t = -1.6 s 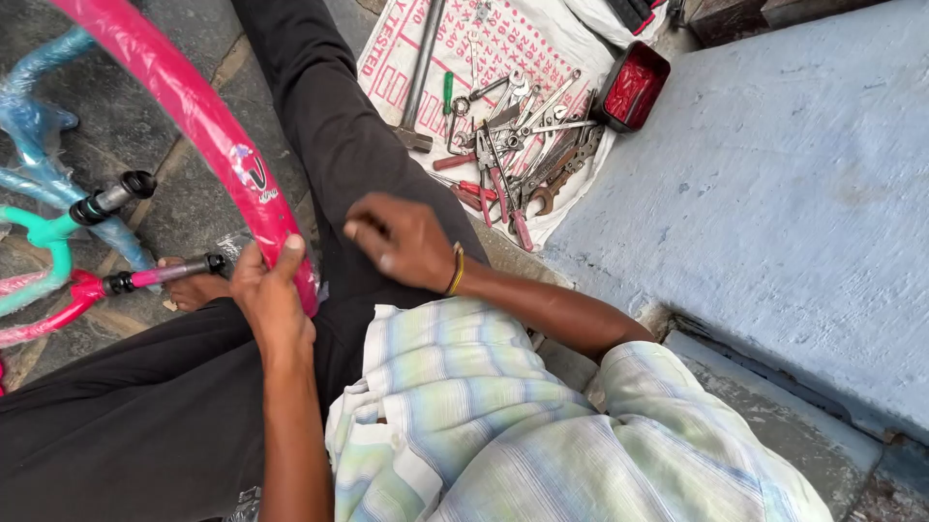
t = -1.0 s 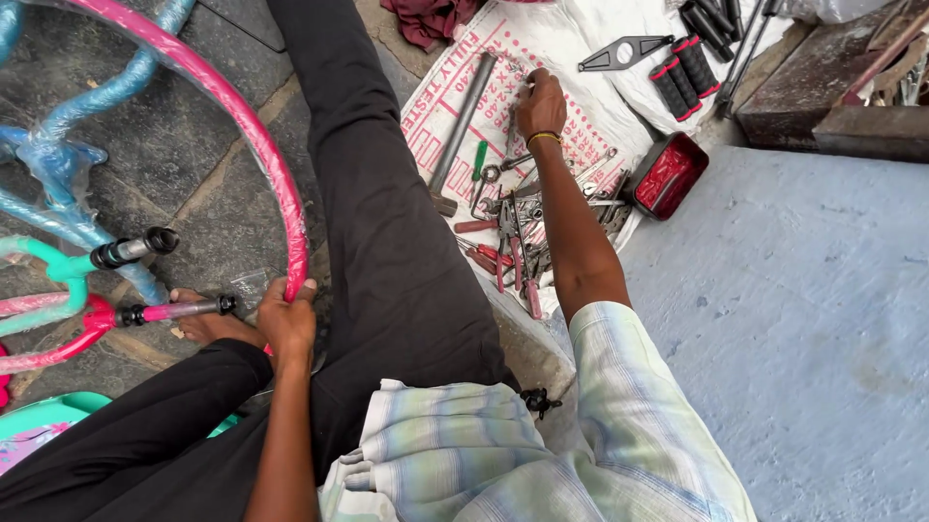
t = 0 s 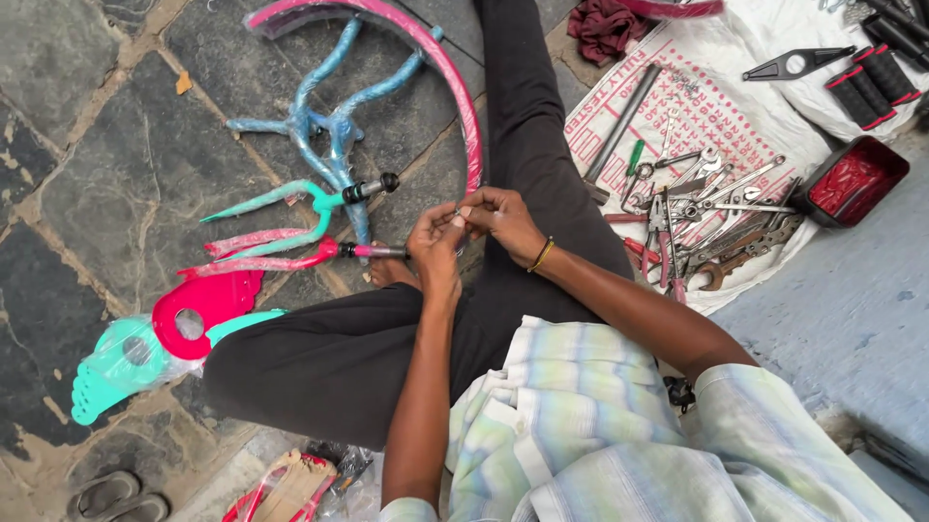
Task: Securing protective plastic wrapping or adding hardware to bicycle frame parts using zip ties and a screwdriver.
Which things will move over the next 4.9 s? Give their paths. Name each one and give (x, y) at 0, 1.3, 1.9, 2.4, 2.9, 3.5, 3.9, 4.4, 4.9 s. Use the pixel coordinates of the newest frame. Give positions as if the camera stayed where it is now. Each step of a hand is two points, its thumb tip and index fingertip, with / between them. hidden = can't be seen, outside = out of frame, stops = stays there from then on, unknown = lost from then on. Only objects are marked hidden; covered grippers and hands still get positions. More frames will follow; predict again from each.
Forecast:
pink plastic-wrapped mudguard: (424, 41) (424, 41) (424, 41) (424, 41) (484, 129) (405, 107) (377, 186) (395, 190) (392, 206)
small metal bolt: (463, 215) (458, 223) (463, 222) (470, 208) (469, 218) (467, 233) (465, 245) (455, 269) (452, 278)
left hand: (459, 218)/(454, 204) (439, 210)/(456, 214) (453, 215)/(457, 212) (453, 222)/(445, 219) (464, 258)/(451, 225) (478, 223)/(464, 198) (439, 268)/(433, 252) (452, 281)/(448, 267) (424, 276)/(441, 274)
right hand: (464, 210)/(460, 212) (465, 223)/(462, 225) (465, 223)/(464, 218) (472, 206)/(471, 204) (497, 183)/(492, 180) (510, 195)/(500, 191) (447, 255)/(463, 251) (445, 273)/(462, 272) (653, 181)/(658, 189)

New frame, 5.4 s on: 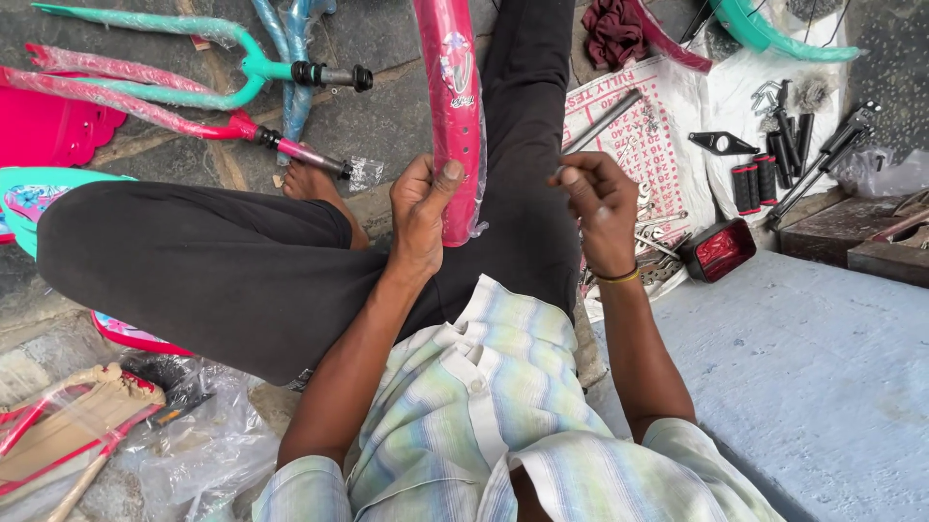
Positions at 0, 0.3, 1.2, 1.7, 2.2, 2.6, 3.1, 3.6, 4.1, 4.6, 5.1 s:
pink plastic-wrapped mudguard: (451, 80) (448, 83) (446, 83) (365, 63) (315, 99) (339, 92) (381, 99) (407, 83) (524, 76) (512, 97) (516, 148)
pink-handled screwdriver: (615, 275) (615, 275) (615, 275) (615, 275) (615, 275) (615, 275) (615, 275) (615, 275) (615, 275) (604, 280) (788, 223)
small metal bolt: (483, 190) (481, 194) (470, 194) hidden hidden hidden (404, 165) (399, 183) (463, 192) (456, 188) (478, 216)
left hand: (454, 166)/(459, 180) (460, 164)/(461, 177) (459, 165)/(460, 195) (400, 203)/(388, 148) (338, 188)/(343, 171) (395, 175)/(383, 161) (422, 189)/(412, 170) (421, 204)/(405, 176) (475, 217)/(464, 192) (477, 214)/(467, 180) (481, 241)/(481, 208)
right hand: (566, 170)/(562, 163) (493, 210)/(493, 201) (478, 198)/(482, 193) outside/(323, 19) outside outside outside/(379, 6) (529, 4)/(506, 29) (651, 242)/(648, 241) (595, 268)/(605, 259) (721, 226)/(743, 201)

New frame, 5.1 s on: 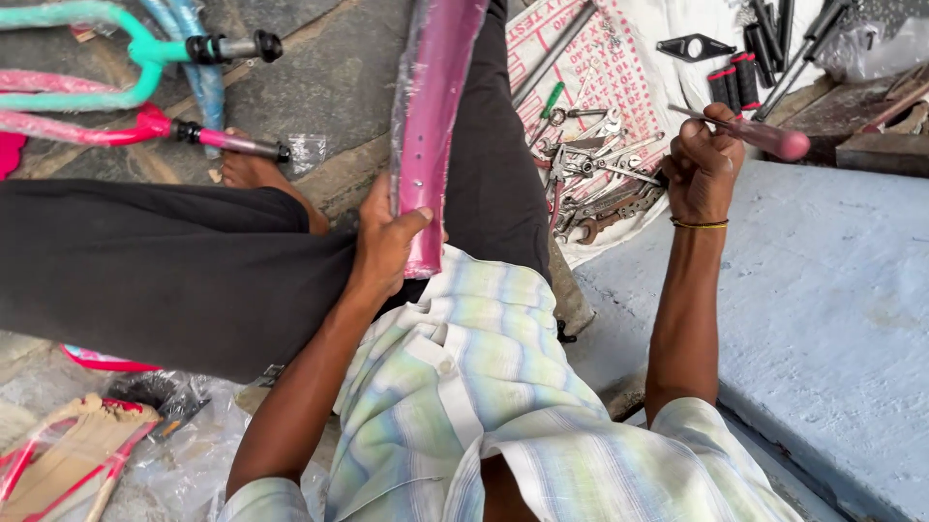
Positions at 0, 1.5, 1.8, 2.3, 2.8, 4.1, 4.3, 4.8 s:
pink plastic-wrapped mudguard: (433, 101) (442, 132) (444, 130) (440, 133) stops
pink-handled screwdriver: (743, 130) (582, 247) (588, 235) (544, 218) (566, 225) (580, 257) (569, 238) (592, 270)
small metal bolt: (417, 183) (430, 210) (431, 207) (430, 208) (427, 209) (426, 205) stops
left hand: (425, 210)/(418, 173) (439, 234)/(439, 210) (440, 231)/(439, 206) (442, 231)/(440, 204) (436, 227)/(434, 200) (437, 224)/(434, 192) (437, 228)/(434, 196) (432, 231)/(427, 202)
right hand: (682, 140)/(702, 108) (488, 225)/(486, 228) (491, 220)/(488, 221) (475, 217)/(477, 224) (476, 211)/(478, 214) (489, 223)/(491, 225) (477, 215)/(478, 220) (485, 233)/(487, 232)

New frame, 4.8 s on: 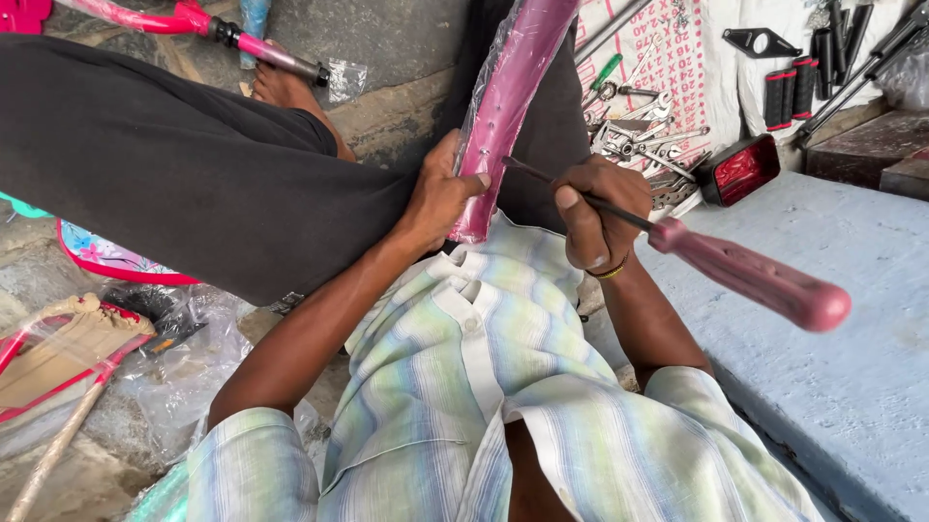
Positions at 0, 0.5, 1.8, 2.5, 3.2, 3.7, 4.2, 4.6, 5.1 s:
pink plastic-wrapped mudguard: (511, 84) (514, 80) (516, 83) (535, 76) (513, 85) (514, 52) outside outside outside
pink-handled screwdriver: (679, 242) (649, 234) (630, 201) (641, 182) (664, 211) (717, 23) (630, 100) hidden hidden
small metal bolt: (483, 154) (483, 154) (486, 158) (488, 156) (490, 153) (426, 60) outside hidden hidden
left hand: (485, 186)/(487, 155) (487, 180)/(491, 150) (488, 181)/(494, 146) (498, 182)/(501, 153) (493, 184)/(494, 158) (494, 169)/(493, 133) outside outside outside
right hand: (562, 188)/(560, 189) (556, 186)/(550, 188) (532, 155)/(534, 166) (543, 159)/(542, 169) (550, 165)/(551, 173) (674, 75)/(675, 86) (661, 22)/(669, 33) outside outside

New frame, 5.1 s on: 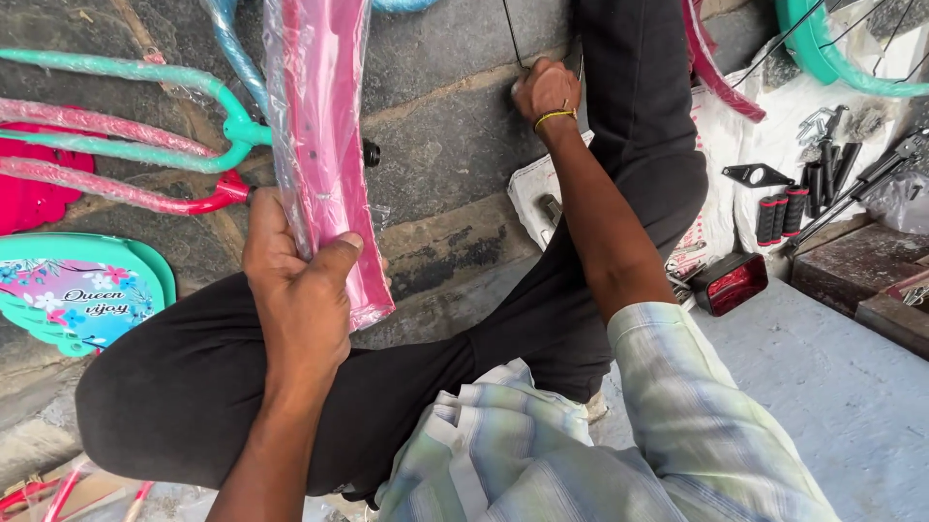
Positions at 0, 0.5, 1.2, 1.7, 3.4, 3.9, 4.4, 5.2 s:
pink plastic-wrapped mudguard: (322, 109) (310, 145) (309, 161) (304, 168) (278, 158) (345, 171) (440, 273) (501, 294)
black wire mudguard stay: (512, 32) (491, 67) (486, 59) (474, 48) outside (623, 109) (637, 420) (634, 451)
left hand: (354, 240)/(328, 202) (346, 250)/(319, 210) (349, 260)/(324, 226) (348, 260)/(321, 206) (326, 264)/(298, 230) (367, 272)/(354, 212) (425, 377)/(420, 343) (465, 407)/(469, 376)
right hand: (522, 80)/(542, 74) (492, 162)/(491, 154) (493, 53)/(573, 43) (465, 71)/(542, 18) (501, 3)/outside (653, 88)/outside (540, 436)/(550, 438) (516, 463)/(508, 467)

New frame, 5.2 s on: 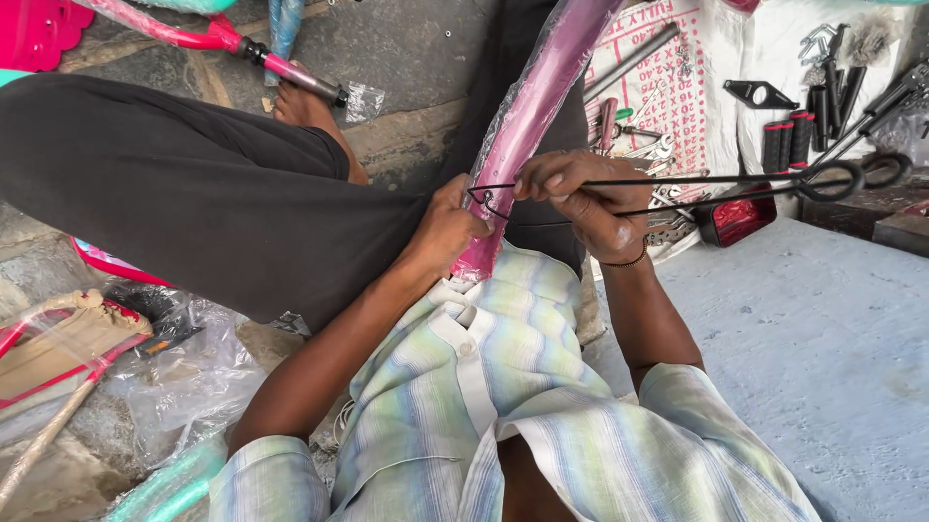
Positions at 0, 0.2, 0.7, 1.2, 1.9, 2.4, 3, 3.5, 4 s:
pink plastic-wrapped mudguard: (537, 94) (568, 112) (581, 116) (570, 113) (577, 113) (571, 113) (562, 108) (567, 112) (568, 113)
black wire mudguard stay: (682, 191) (666, 185) (681, 198) (698, 182) (685, 216) (681, 202) (631, 248) (680, 164) (713, 180)
left hand: (490, 228)/(496, 198) (502, 232)/(512, 198) (503, 224)/(511, 198) (507, 222)/(516, 196) (502, 220)/(506, 202) (504, 214)/(513, 196) (513, 214)/(517, 185) (519, 209)/(510, 195) (509, 206)/(494, 208)
right hand: (556, 196)/(548, 193) (570, 235)/(529, 188) (565, 253)/(523, 184) (565, 211)/(535, 180) (549, 209)/(526, 205) (551, 195)/(526, 177) (514, 235)/(524, 159) (566, 211)/(553, 158) (614, 190)/(605, 135)

